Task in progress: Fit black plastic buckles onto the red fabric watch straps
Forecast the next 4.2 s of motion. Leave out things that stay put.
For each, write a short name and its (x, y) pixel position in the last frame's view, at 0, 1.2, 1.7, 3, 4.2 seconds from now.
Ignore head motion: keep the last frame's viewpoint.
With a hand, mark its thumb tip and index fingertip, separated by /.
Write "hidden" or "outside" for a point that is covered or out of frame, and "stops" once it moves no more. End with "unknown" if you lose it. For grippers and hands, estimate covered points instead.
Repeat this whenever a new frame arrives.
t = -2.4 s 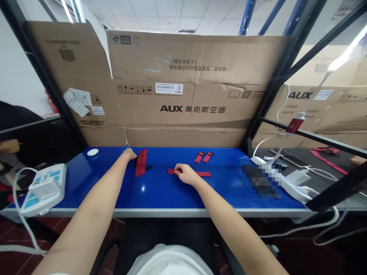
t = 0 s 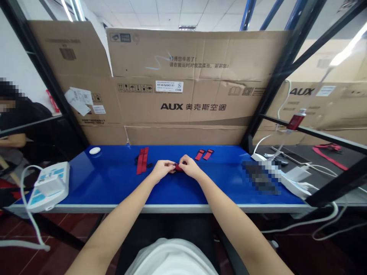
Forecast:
red fabric watch strap: (178, 168) (177, 159) (176, 161) (171, 156) (170, 150)
black plastic buckle: (150, 165) hidden hidden (166, 157) (174, 151)
left hand: (177, 167)/(176, 164) (155, 163)/(152, 161) (164, 170)/(158, 168) (168, 154)/(167, 153) (172, 152)/(172, 150)
right hand: (179, 165)/(182, 166) (179, 158)/(181, 160) (176, 161)/(179, 163) (173, 155)/(174, 157) (174, 152)/(172, 148)

